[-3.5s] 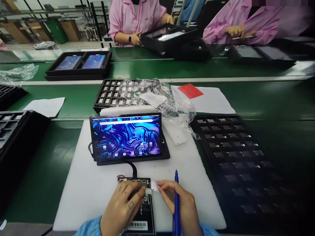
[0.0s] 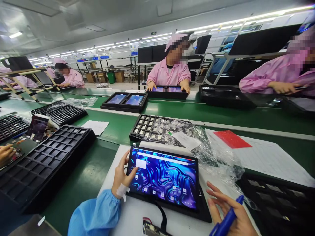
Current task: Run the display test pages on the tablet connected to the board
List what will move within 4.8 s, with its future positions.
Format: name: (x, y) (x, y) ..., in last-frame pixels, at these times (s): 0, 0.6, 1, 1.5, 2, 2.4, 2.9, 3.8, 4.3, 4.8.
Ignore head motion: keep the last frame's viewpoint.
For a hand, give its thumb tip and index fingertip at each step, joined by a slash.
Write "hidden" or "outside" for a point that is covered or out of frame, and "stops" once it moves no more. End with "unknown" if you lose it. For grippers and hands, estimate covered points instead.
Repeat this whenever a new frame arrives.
blue pen: (229, 220) (230, 218) (231, 220) (238, 219) (238, 221) (235, 229) (236, 225) (213, 228) stops
left hand: (134, 166)/(128, 150) (134, 173)/(138, 161) (129, 172)/(129, 157) (129, 171)/(131, 159) (133, 181)/(143, 176) (135, 179)/(143, 170) (122, 168)/(127, 156) (123, 166)/(126, 156) stops
right hand: (206, 201)/(211, 196) (206, 202)/(210, 197) (208, 202)/(212, 200) (233, 213)/(224, 204) (216, 203)/(212, 201) (211, 202)/(211, 198) (211, 206)/(224, 215) (202, 206)/(203, 216) (203, 205)/(203, 213) (205, 206)/(199, 205)

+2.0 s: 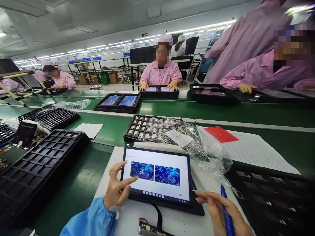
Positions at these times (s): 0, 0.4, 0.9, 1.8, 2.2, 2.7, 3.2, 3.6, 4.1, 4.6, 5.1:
blue pen: (227, 212) (224, 219) (225, 216) (205, 221) (206, 221) (206, 222) (208, 221) (210, 221) (213, 217) (215, 215) (204, 219)
left hand: (127, 182)/(137, 176) (129, 181)/(138, 170) (116, 170)/(121, 158) (118, 168)/(120, 157) (118, 167)/(120, 157) (119, 167)/(120, 157) (119, 167)/(119, 157) (119, 167)/(119, 157) (121, 168)/(119, 156) (128, 173)/(123, 157) (122, 167)/(120, 156)
right hand: (207, 196)/(204, 195) (202, 196)/(202, 192) (202, 200)/(214, 207) (194, 201)/(195, 210) (196, 200)/(196, 207) (197, 200)/(191, 200) (197, 200)/(197, 207) (196, 200)/(197, 208) (197, 200)/(199, 200) (197, 199)/(198, 197) (193, 202)/(190, 203)

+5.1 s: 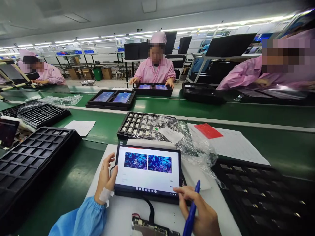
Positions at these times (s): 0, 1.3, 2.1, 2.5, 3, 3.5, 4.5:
blue pen: (192, 210) (189, 213) (190, 214) (189, 213) (193, 214) (199, 212) (199, 210)
left hand: (115, 165)/(113, 154) (115, 164)/(113, 154) (115, 164)/(113, 154) (115, 164)/(113, 154) (114, 164)/(113, 154) (116, 165)/(112, 154) (123, 175)/(128, 165)
right hand: (182, 195)/(180, 196) (182, 197)/(174, 193) (181, 197)/(174, 192) (182, 196)/(174, 193) (184, 197)/(179, 197) (187, 193)/(185, 194) (187, 194)/(185, 193)

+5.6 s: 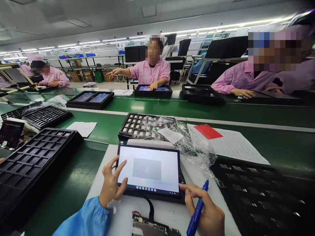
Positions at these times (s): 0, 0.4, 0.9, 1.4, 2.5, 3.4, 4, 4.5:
blue pen: (198, 209) (197, 209) (187, 209) (194, 210) (193, 198) (191, 204) stops
left hand: (123, 174)/(125, 160) (118, 169)/(118, 156) (117, 168)/(116, 156) (116, 168)/(116, 156) (116, 167)/(116, 155) (133, 179)/(140, 168) (131, 179)/(140, 168) (126, 175)/(130, 162)
right hand: (188, 191)/(185, 189) (186, 191)/(183, 189) (178, 196)/(175, 199) (181, 193)/(186, 201) (182, 184)/(194, 193) (183, 186)/(187, 192) (184, 187)/(187, 193) (182, 186)/(190, 195)

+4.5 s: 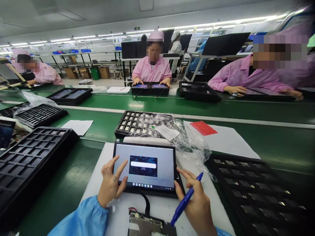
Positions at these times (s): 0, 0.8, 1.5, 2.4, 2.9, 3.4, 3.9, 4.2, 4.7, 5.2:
blue pen: (187, 199) (183, 193) (181, 191) (183, 192) (186, 194) (187, 194) (190, 194) (186, 203) (188, 200) (188, 200)
left hand: (122, 173)/(126, 160) (116, 168)/(114, 154) (114, 166)/(111, 153) (114, 165)/(111, 153) (113, 165)/(110, 153) (113, 164)/(109, 152) (113, 164)/(110, 152) (122, 176)/(127, 165) (109, 157)/(109, 144) (128, 172)/(134, 165)
right hand: (177, 182)/(184, 190) (172, 182)/(182, 188) (168, 184)/(178, 184) (171, 186)/(181, 186) (173, 183)/(184, 186) (175, 181)/(180, 170) (179, 179)/(190, 185) (177, 185)/(183, 194) (181, 182)/(186, 190) (179, 183)/(183, 187)

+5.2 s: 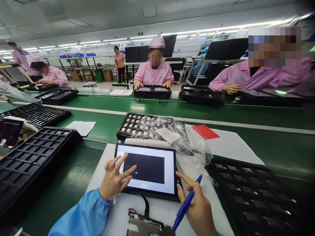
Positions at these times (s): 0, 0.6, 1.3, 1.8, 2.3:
blue pen: (187, 203) (183, 203) (193, 207) (196, 211) (185, 235)
left hand: (129, 173)/(134, 165) (119, 170)/(122, 157) (115, 173)/(120, 174) unknown
right hand: (179, 185)/(183, 190) (175, 188)/(173, 184) (187, 184)/(182, 177) (189, 187)/(183, 178) (176, 233)/(173, 230)

